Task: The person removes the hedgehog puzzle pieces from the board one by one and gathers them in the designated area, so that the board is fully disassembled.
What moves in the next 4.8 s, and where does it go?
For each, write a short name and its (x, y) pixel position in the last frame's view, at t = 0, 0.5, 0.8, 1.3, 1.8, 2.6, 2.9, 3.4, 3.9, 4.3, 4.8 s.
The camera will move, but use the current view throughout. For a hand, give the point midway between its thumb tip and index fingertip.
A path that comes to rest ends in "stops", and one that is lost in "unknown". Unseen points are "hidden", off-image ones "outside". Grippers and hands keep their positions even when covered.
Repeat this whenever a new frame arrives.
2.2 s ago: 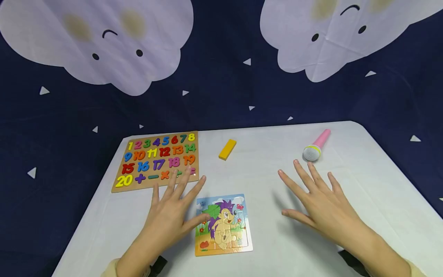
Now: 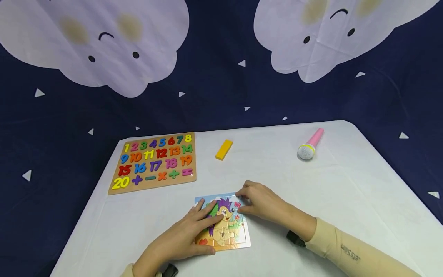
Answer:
puzzle piece with pink butterfly: (235, 205) (235, 205) (235, 205) (235, 205) (235, 205) (235, 204) (235, 203) (251, 194) (270, 190) (287, 189) (309, 186)
right hand: (237, 204) (238, 203) (238, 203) (238, 203) (238, 203) (238, 203) (240, 203) (257, 193) (278, 190) (294, 188) (315, 186)

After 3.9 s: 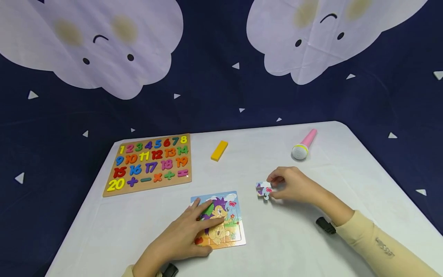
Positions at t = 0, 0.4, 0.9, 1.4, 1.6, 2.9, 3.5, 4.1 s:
puzzle piece with pink butterfly: (264, 190) (281, 188) (303, 185) (311, 185) stops
right hand: (272, 189) (288, 188) (308, 185) (317, 186) (317, 186) (312, 184) (268, 190) (230, 204)

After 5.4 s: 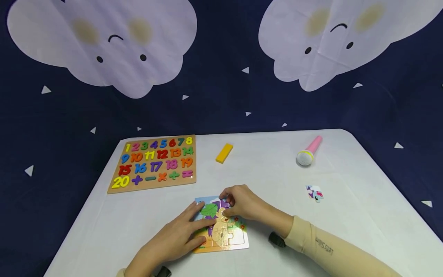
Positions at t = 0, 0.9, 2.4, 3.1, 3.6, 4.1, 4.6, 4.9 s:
puzzle piece with purple spikes and green leaves: (218, 205) (219, 205) (267, 194) (279, 194) (290, 195) stops
right hand: (222, 208) (224, 207) (269, 195) (282, 194) (292, 196) (295, 197) (295, 197) (292, 195)

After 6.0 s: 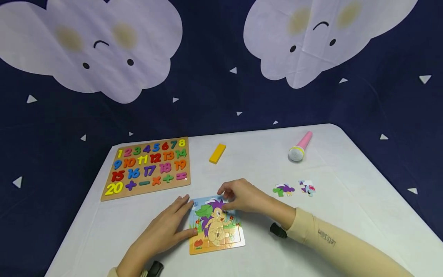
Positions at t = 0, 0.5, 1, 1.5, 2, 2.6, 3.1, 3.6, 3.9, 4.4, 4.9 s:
puzzle piece with blue sky and green leaves: (200, 209) (200, 209) (200, 209) (200, 208) (200, 209) (200, 209) (202, 208) (219, 200) (231, 195) (249, 192) (254, 192)
right hand: (221, 204) (207, 209) (203, 213) (202, 211) (202, 211) (202, 210) (205, 208) (220, 199) (233, 195) (251, 192) (257, 192)

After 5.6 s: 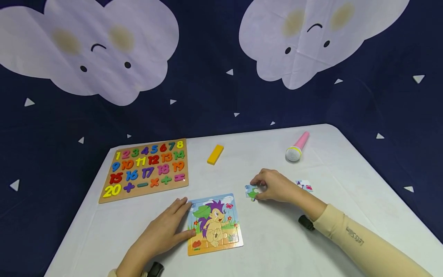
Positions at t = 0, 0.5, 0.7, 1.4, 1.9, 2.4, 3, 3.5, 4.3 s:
left hand: (195, 219) (205, 229) (210, 237) (213, 244) stops
right hand: (255, 192) (240, 202) (233, 210) (224, 221) (224, 222) (225, 222) (226, 220) stops

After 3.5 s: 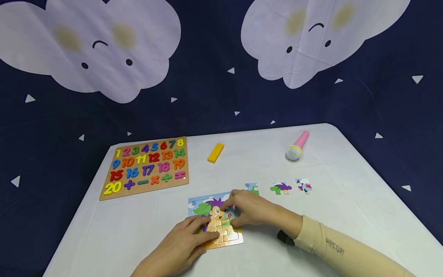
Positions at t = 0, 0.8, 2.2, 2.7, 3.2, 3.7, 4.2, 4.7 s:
puzzle piece with hedgehog smile and red flower: (225, 216) (224, 214) (278, 205) (301, 204) (308, 206) (311, 207) stops
right hand: (226, 217) (228, 217) (282, 207) (304, 205) (311, 207) (314, 208) stops

